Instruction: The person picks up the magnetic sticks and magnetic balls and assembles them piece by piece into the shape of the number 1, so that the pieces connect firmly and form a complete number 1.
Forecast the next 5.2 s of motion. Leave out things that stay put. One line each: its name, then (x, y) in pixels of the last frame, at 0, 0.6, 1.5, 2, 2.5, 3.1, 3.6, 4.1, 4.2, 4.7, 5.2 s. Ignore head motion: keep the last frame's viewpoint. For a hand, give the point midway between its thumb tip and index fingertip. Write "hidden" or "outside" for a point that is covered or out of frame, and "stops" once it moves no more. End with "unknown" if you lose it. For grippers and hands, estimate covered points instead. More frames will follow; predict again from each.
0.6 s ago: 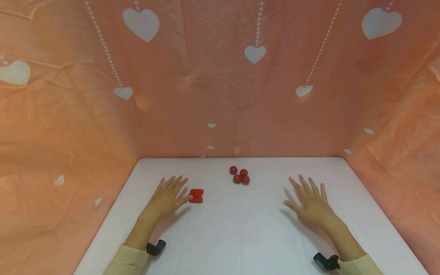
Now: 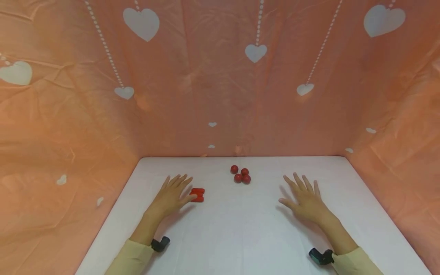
red magnetic stick: (198, 190) (198, 190) (198, 190) (198, 190) (198, 190) (199, 191) (199, 191) (199, 190) (200, 189) (208, 187) (218, 192)
left hand: (190, 188) (194, 187) (196, 191) (196, 191) (196, 192) (196, 192) (196, 193) (197, 192) (197, 191) (207, 189) (216, 194)
right hand: (279, 188) (262, 186) (249, 182) (247, 181) (246, 180) (245, 180) (246, 181) (248, 182) (249, 182) (246, 183) (244, 185)

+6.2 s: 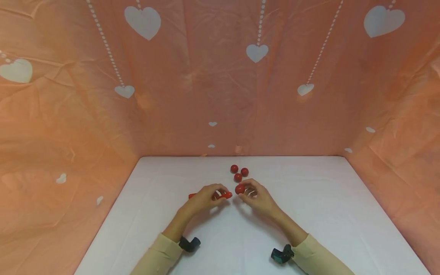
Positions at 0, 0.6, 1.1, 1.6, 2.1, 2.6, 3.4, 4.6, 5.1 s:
red magnetic stick: (226, 196) (227, 196) (228, 198) (231, 199) (234, 199) (238, 199) (241, 201) stops
left hand: (224, 199) (226, 199) (227, 200) (228, 199) (227, 194) (229, 183) (236, 178) (235, 181) (233, 186)

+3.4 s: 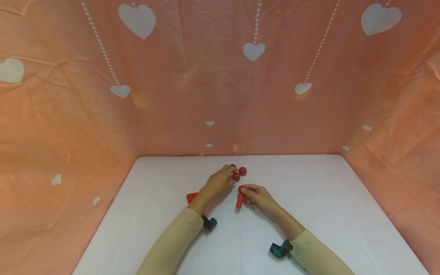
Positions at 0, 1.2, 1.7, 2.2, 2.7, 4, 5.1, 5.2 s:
red magnetic ball: (236, 176) (234, 180) (232, 184) (230, 191) (228, 197) (229, 208) (233, 208) (233, 208)
left hand: (234, 177) (233, 181) (231, 185) (228, 191) (226, 198) (228, 210) stops

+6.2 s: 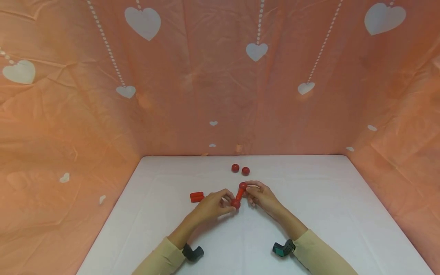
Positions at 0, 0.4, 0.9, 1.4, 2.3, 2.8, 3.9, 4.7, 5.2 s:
red magnetic stick: (239, 195) (239, 195) (238, 194) (239, 194) (240, 193) (240, 193) (245, 188) (247, 186) (249, 185)
red magnetic ball: (243, 186) (242, 188) (243, 187) (243, 186) (244, 185) (245, 185) (249, 181) (253, 180) (255, 179)
red magnetic ball: (236, 204) (234, 202) (233, 200) (234, 200) (234, 199) (235, 198) (239, 193) (241, 190) (242, 190)
left hand: (232, 207) (232, 205) (230, 203) (230, 201) (231, 201) (231, 201) (210, 193) (199, 190) (195, 194)
right hand: (243, 187) (242, 187) (240, 190) (237, 195) (234, 198) (233, 198) (237, 193) (239, 190) (239, 190)

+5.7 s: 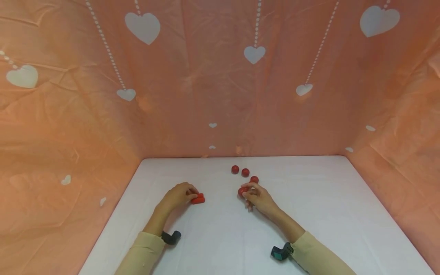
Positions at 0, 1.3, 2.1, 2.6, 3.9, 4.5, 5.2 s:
red magnetic stick: (198, 196) (200, 191) (213, 189) (220, 192) (230, 197) (233, 198) (236, 198)
left hand: (194, 197) (198, 193) (212, 191) (217, 194) (229, 201) (231, 202) (233, 202)

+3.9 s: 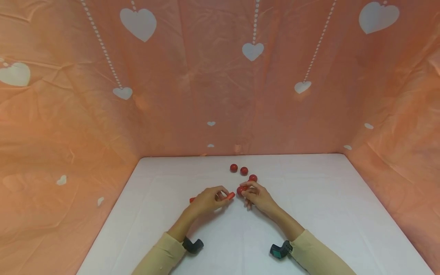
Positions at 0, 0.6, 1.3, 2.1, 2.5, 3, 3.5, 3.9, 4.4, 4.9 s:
left hand: (227, 200) (230, 202) (232, 201) (233, 201) (233, 201) (232, 196) (230, 184) (229, 174) (230, 170) (232, 170)

